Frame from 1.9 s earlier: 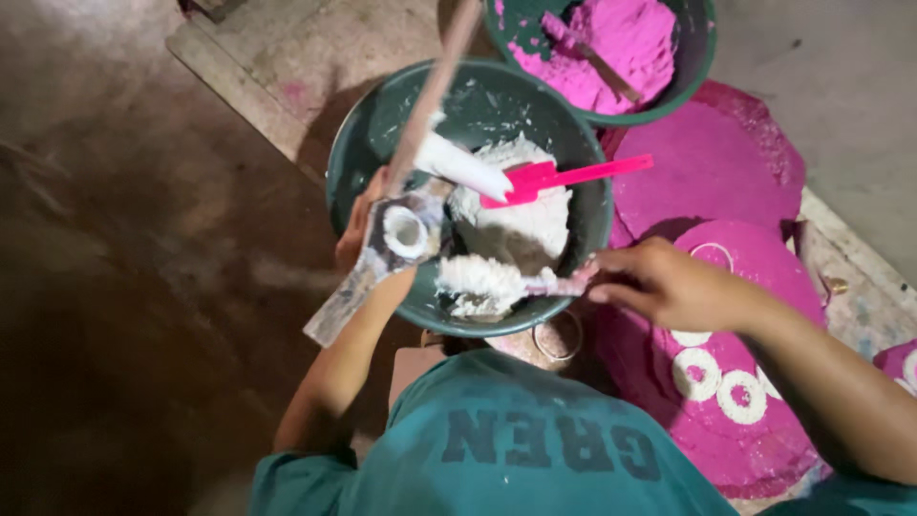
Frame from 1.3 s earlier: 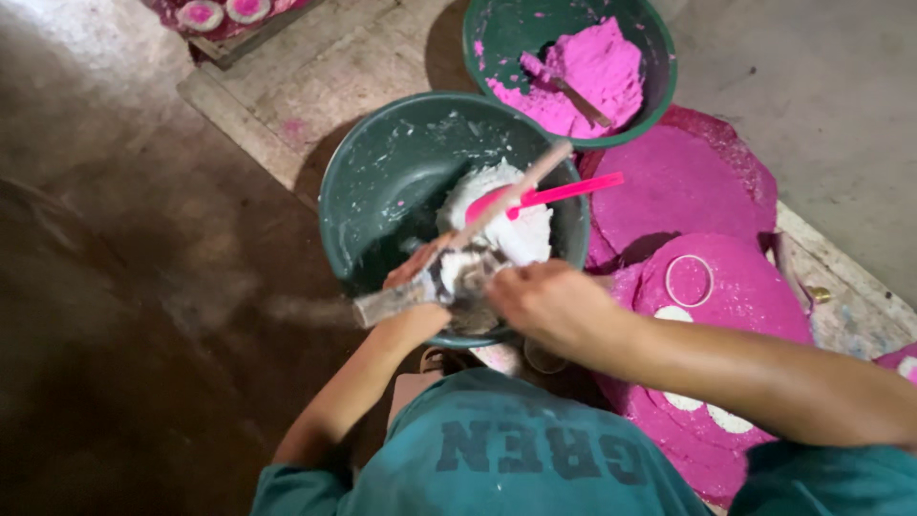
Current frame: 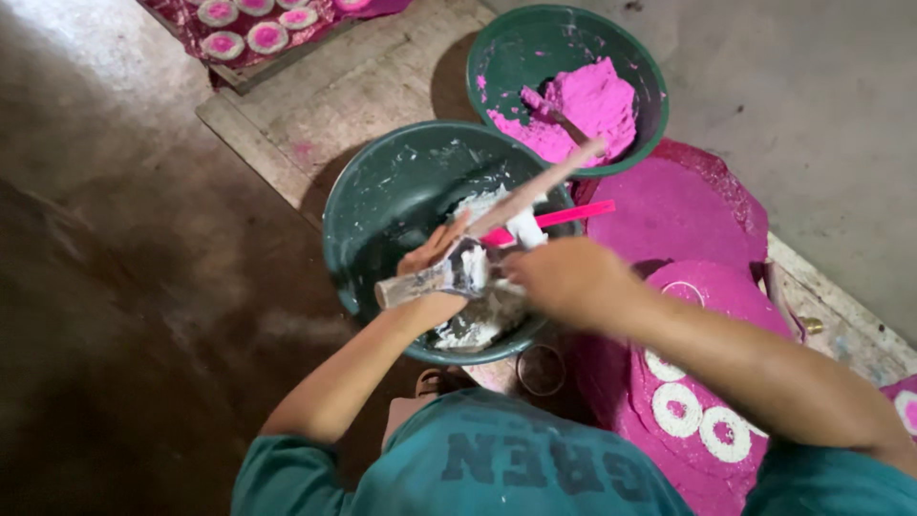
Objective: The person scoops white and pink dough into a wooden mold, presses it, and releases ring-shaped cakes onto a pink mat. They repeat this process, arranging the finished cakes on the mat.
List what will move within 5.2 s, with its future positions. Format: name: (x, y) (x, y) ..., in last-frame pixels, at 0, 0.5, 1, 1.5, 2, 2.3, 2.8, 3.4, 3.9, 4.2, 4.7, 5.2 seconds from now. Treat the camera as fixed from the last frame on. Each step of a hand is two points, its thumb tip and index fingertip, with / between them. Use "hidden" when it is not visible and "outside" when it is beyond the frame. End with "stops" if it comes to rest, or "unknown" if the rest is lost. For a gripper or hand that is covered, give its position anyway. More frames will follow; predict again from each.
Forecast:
wooden dough press with plunger and brass nozzle: (461, 267) (444, 276) (411, 248) (426, 233) (398, 210) (603, 345) (701, 502) (861, 477) outside outside (870, 464) (820, 437)
wooden-handled knife coated in white dough: (497, 269) (495, 276) (497, 254) (488, 230) (476, 307) (498, 316) stops
round pink woven mat: (712, 373) (712, 373) (712, 373) (712, 373) (712, 373) (712, 373) (712, 373) (712, 373) (742, 396) (789, 411) (825, 412) (825, 412)
left hand: (466, 281)/(465, 215) (448, 284)/(451, 232) (438, 249)/(420, 207) (448, 243)/(427, 196) (427, 244)/(425, 236) (560, 387)/(583, 358) (654, 491)/(654, 472) (717, 318)/(711, 290) (650, 366)/(631, 335) (689, 417)/(706, 386) (741, 401)/(745, 356) (774, 321)/(805, 320)
right hand: (527, 290)/(526, 282) (554, 299)/(544, 282) (564, 288)/(549, 254) (517, 270)/(508, 252) (515, 315)/(513, 299) (754, 306)/(688, 246) outside outside/(824, 513) outside/(872, 510) outside/(865, 503) outside/(820, 493) (881, 483)/(817, 509)

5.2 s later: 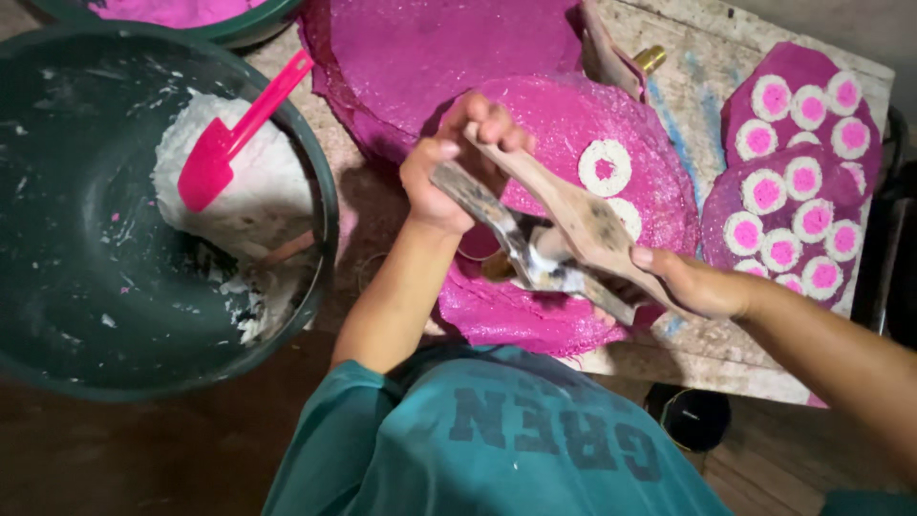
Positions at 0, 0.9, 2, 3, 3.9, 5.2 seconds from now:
wooden dough press with plunger and brass nozzle: (559, 241) (523, 198) (706, 240) (773, 292) (586, 184) (700, 157)
thin white guide ring: (477, 236) (477, 236) (502, 216) (549, 197) (567, 202) (567, 202)
left hand: (445, 145)/(479, 126) (394, 87)/(427, 98) (493, 247)/(506, 167) (528, 172)/(534, 170) (478, 72)/(510, 105) (584, 182)/(570, 131)
right hand: (635, 244)/(600, 285) (568, 221)/(559, 230) (764, 300)/(671, 271) (808, 364)/(723, 302) (624, 204)/(615, 246) (748, 199)/(724, 231)

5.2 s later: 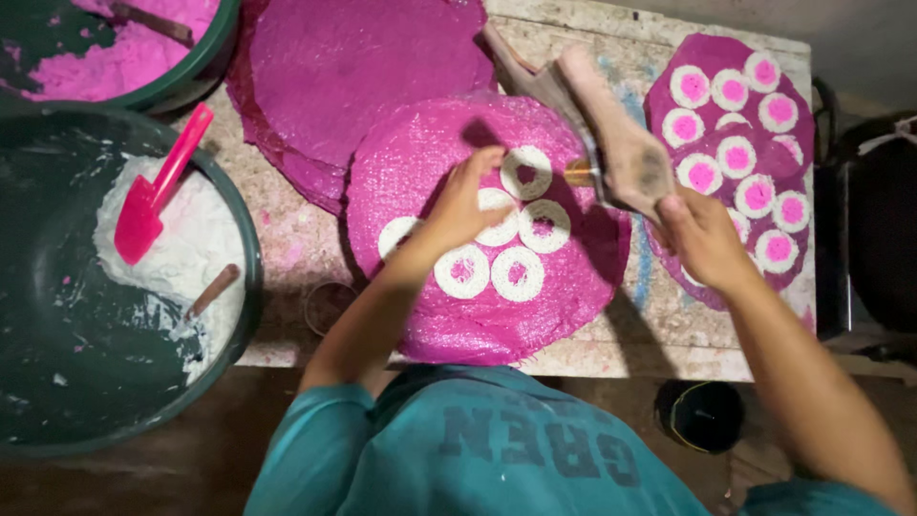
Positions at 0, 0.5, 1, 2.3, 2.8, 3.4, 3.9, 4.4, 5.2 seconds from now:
wooden dough press with plunger and brass nozzle: (619, 161) (668, 216) (578, 245) outside outside outside outside outside outside
wooden-handled knife coated in white dough: (206, 298) (206, 298) (206, 298) hidden (205, 256) (242, 326) (150, 289) (102, 317) (81, 315)
thin white guide ring: (493, 216) (495, 218) (430, 166) stops
left hand: (518, 199)/(499, 153) (498, 253)/(493, 180) (507, 266)/(518, 184) (9, 450)/(31, 429) outside outside (37, 372)/outside (30, 372)/outside outside
right hand: (666, 194)/(657, 226) (699, 279)/(642, 273) (594, 319)/(598, 291) outside (186, 255)/(166, 247) (205, 347)/(186, 348) (78, 334)/(73, 324) (8, 405)/outside outside

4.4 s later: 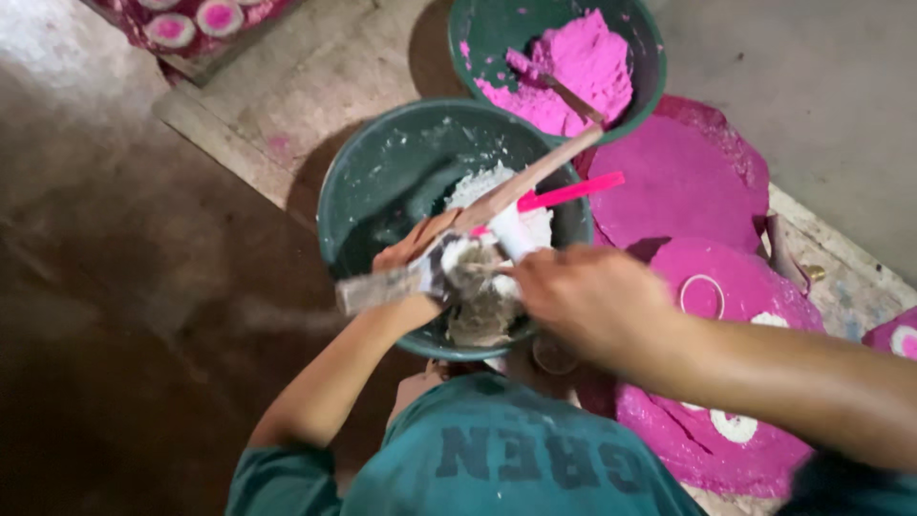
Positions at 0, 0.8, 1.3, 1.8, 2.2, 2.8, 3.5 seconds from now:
wooden dough press with plunger and brass nozzle: (451, 261) (430, 244) (395, 196) (376, 167) (601, 307) (804, 498) (902, 504)
wooden-handled knife coated in white dough: (494, 269) (485, 261) (458, 266) (467, 273) (489, 263) stops
round pink woven mat: (724, 358) (724, 358) (724, 358) (724, 358) (724, 358) (724, 358) (681, 343)
left hand: (460, 280)/(460, 230) (440, 247)/(428, 198) (426, 203)/(406, 162) (409, 182)/(359, 124) (541, 353)/(574, 344) (753, 488)/(779, 469) (666, 268)/(641, 251)
right hand: (549, 303)/(535, 279) (541, 294)/(520, 269) (509, 299)/(493, 270) (515, 304)/(497, 277) (742, 288)/(725, 197) outside outside

